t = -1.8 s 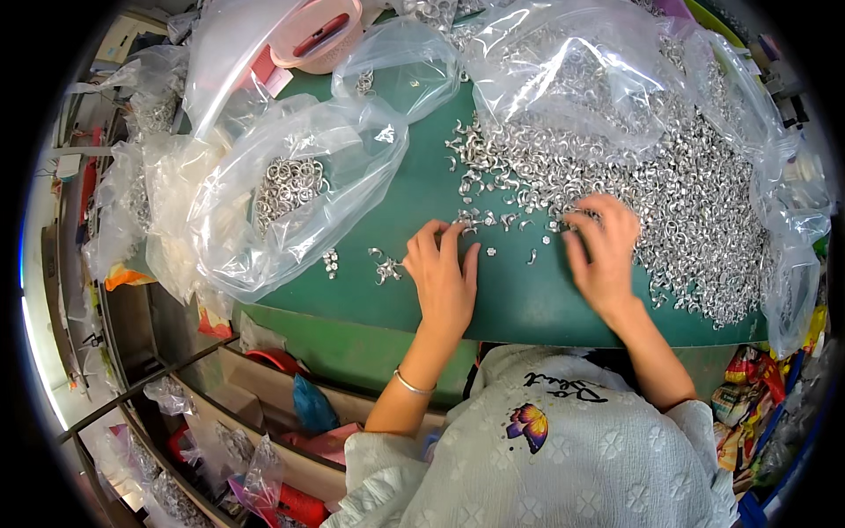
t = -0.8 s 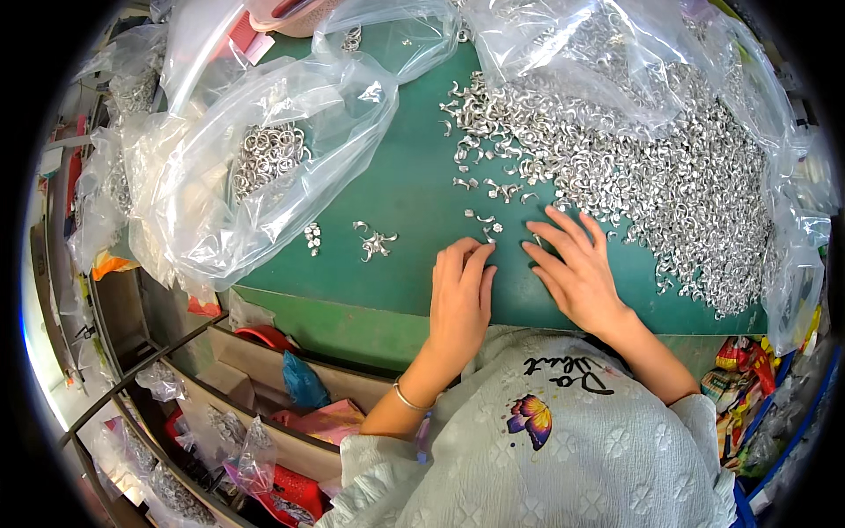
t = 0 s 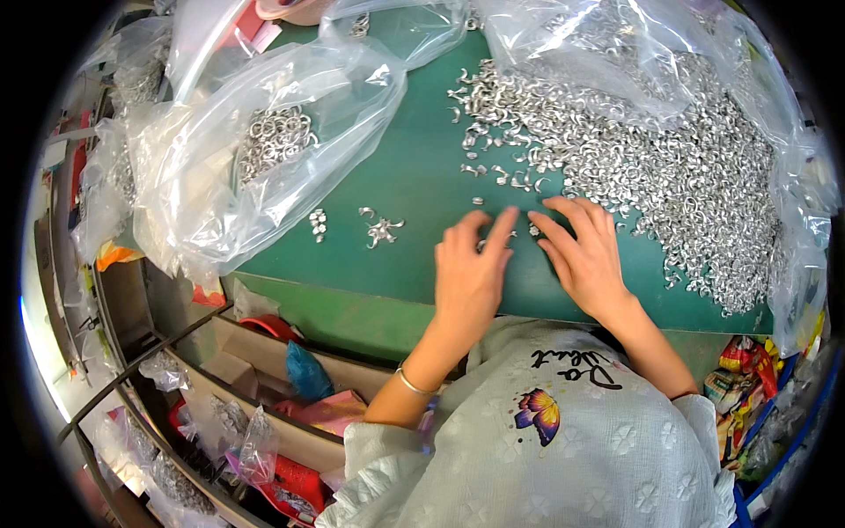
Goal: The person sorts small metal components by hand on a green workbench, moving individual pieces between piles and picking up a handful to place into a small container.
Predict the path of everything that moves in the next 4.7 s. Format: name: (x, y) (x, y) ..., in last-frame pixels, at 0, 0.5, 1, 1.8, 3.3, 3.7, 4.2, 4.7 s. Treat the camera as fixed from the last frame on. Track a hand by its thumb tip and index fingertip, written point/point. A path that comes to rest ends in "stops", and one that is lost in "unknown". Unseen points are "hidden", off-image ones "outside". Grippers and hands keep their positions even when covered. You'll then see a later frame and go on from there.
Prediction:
curved silver metal piece: hidden hidden hidden (525, 251) (519, 264) (512, 264) (493, 247) (496, 241)
curved silver metal piece: hidden hidden hidden (594, 234) (545, 272) (534, 252) (501, 247) hidden
left hand: (500, 253)/(506, 221) (470, 251)/(478, 212) (481, 213)/(491, 180) (519, 259)/(519, 241) (509, 272)/(515, 248) (507, 275)/(511, 255) (487, 254)/(483, 242) (493, 256)/(491, 238)
right hand: (543, 243)/(541, 222) (550, 207)/(547, 171) (532, 261)/(522, 224) (593, 248)/(600, 223) (543, 270)/(544, 256) (543, 255)/(548, 246) (511, 251)/(513, 243) (568, 270)/(566, 248)

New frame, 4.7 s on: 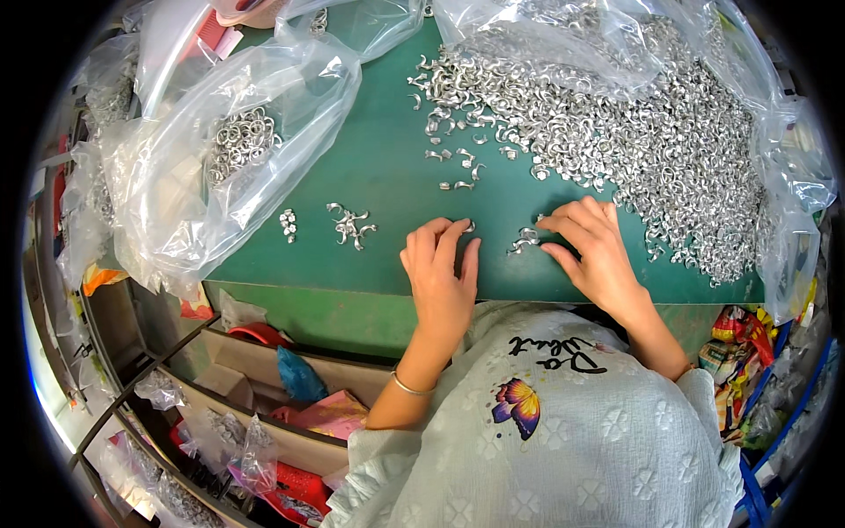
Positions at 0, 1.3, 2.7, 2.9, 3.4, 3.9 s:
curved silver metal piece: (463, 185) (463, 185) (463, 185) (463, 185) (463, 185) (482, 200)
left hand: (469, 242)/(464, 223) (538, 265)/(535, 244) (415, 174)/(409, 167) (429, 218)/(429, 207) (478, 243)/(484, 225) (498, 258)/(502, 240)
right hand: (547, 250)/(543, 228) (566, 229)/(566, 221) (501, 172)/(502, 168) (530, 214)/(527, 212) (503, 219)/(504, 209) (488, 204)/(495, 196)

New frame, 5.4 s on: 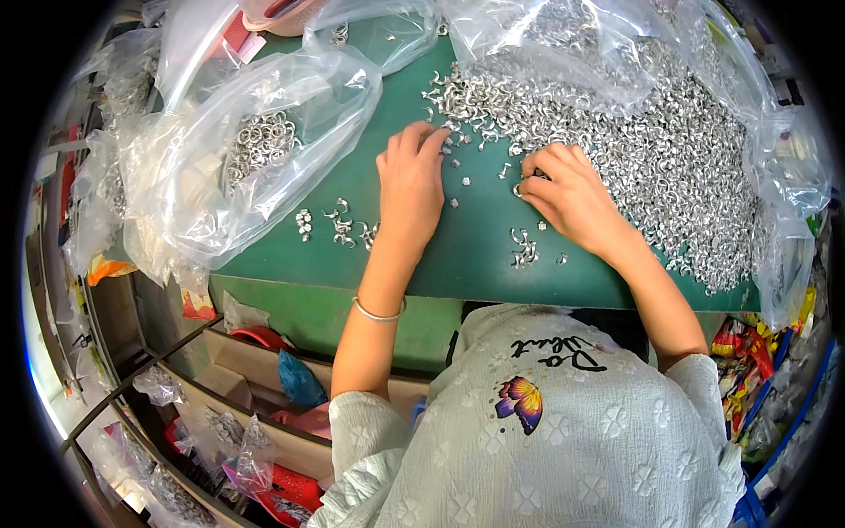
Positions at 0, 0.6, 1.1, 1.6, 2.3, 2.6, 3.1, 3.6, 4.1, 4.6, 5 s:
handful of small silver studs: hidden hidden hidden hidden hidden hidden (473, 214) (455, 206) (453, 213) stops
left hand: (436, 159)/(443, 133) (415, 242)/(403, 213) (361, 220)/(356, 201) (479, 221)/(480, 189) (446, 212)/(448, 186) (482, 240)/(487, 202) (469, 242)/(478, 217) (458, 234)/(468, 203) (449, 246)/(456, 220) (468, 215)/(465, 189) (493, 197)/(487, 166)
right hand: (529, 203)/(529, 199) (438, 153)/(430, 139) (518, 185)/(505, 160) (505, 190)/(489, 165) (532, 188)/(525, 167) (526, 188)/(513, 156) (491, 178)/(478, 151) (515, 179)/(518, 175) (518, 168)/(511, 153) (503, 191)/(506, 185) (565, 164)/(566, 149)

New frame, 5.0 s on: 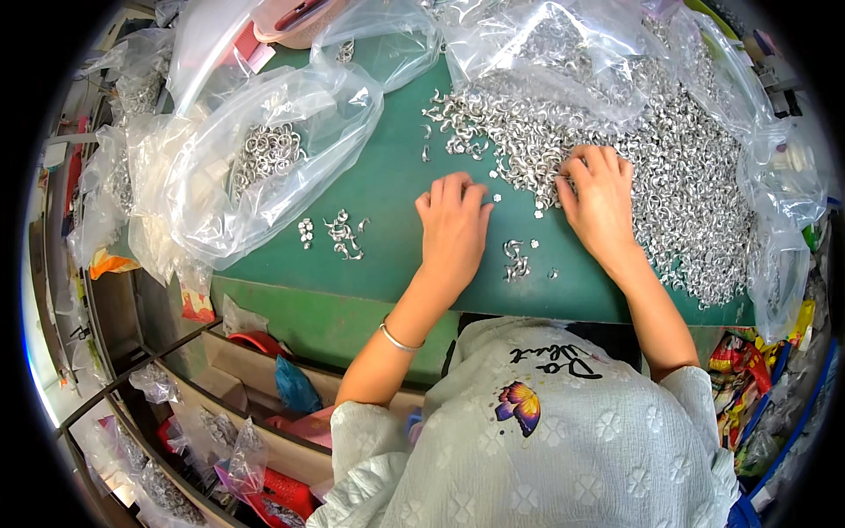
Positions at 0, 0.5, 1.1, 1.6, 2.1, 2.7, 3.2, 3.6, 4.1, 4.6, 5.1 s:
handful of small silver studs: (454, 229) (457, 230) (434, 228) (426, 235) (420, 229) (417, 224) (407, 173) (401, 180) stops
left hand: (489, 212)/(483, 182) (464, 246)/(462, 226) (435, 259)/(440, 233) (423, 252)/(431, 236) (416, 250)/(424, 232) (415, 241)/(422, 227) (420, 191)/(419, 171) (489, 256)/(501, 230) (454, 232)/(456, 211) (490, 249)/(497, 226) (374, 241)/(369, 228)
right hand: (559, 181)/(560, 166) (508, 188)/(498, 159) (430, 167)/(422, 135) (447, 188)/(448, 147) (452, 204)/(446, 165) (498, 237)/(488, 196) (481, 236)/(472, 191) (476, 199)/(462, 183) (475, 209)/(476, 201) (515, 235)/(516, 226) (528, 205)/(519, 182)

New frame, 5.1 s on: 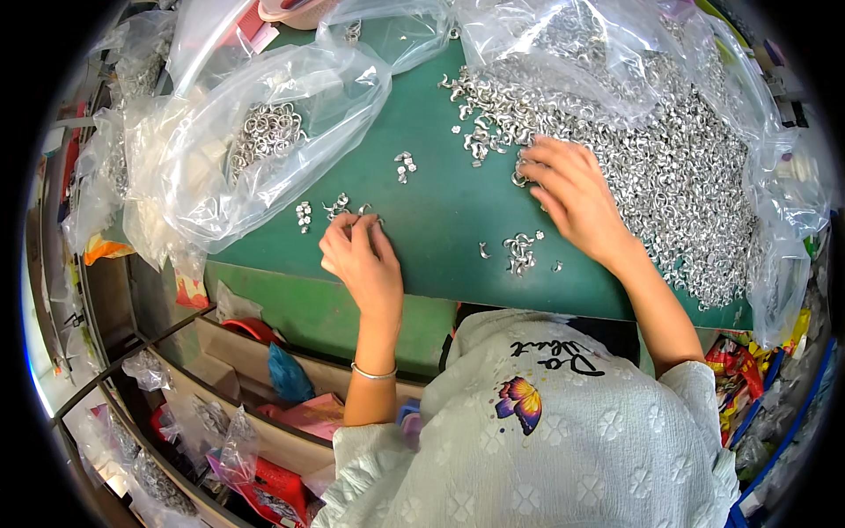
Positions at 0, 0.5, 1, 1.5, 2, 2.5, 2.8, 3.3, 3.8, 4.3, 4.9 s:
left hand: (374, 228)/(369, 214) (411, 231)/(411, 220) (473, 209)/(470, 173) (473, 184)/(479, 164) (450, 179)/(450, 147) (490, 214)/(494, 189) (471, 224)/(470, 211) (472, 228)/(473, 208) (481, 242)/(476, 218) (471, 239)/(470, 215) (434, 235)/(434, 217)
right hand: (533, 196)/(525, 173) (557, 191)/(555, 173) (551, 202)/(543, 170) (602, 164)/(612, 141) (555, 198)/(558, 184) (529, 190)/(530, 174) (542, 204)/(546, 187) (491, 240)/(494, 226) (523, 216)/(527, 203) (509, 222)/(507, 198) (529, 215)/(527, 205)

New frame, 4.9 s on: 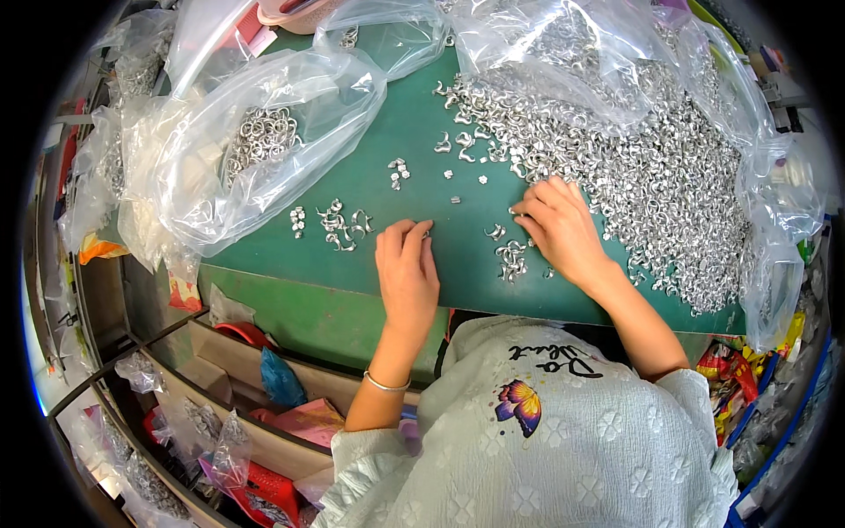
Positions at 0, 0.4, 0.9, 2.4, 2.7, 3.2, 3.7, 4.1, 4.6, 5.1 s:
left hand: (427, 240)/(427, 222) (422, 242)/(423, 222) (442, 237)/(436, 225) (465, 208)/(464, 201) (479, 242)/(484, 224) (475, 254)/(493, 220) (468, 197)/(479, 173) (475, 195)/(477, 167) (477, 224)/(480, 203) (468, 226)/(472, 210)
right hand: (521, 221)/(519, 211) (476, 216)/(472, 208) (489, 186)/(479, 157) (519, 195)/(515, 173) (512, 178)/(518, 165) (552, 181)/(555, 170) (573, 191)/(568, 180) (534, 193)/(538, 182) (539, 185)/(542, 176) (537, 202)/(538, 193)

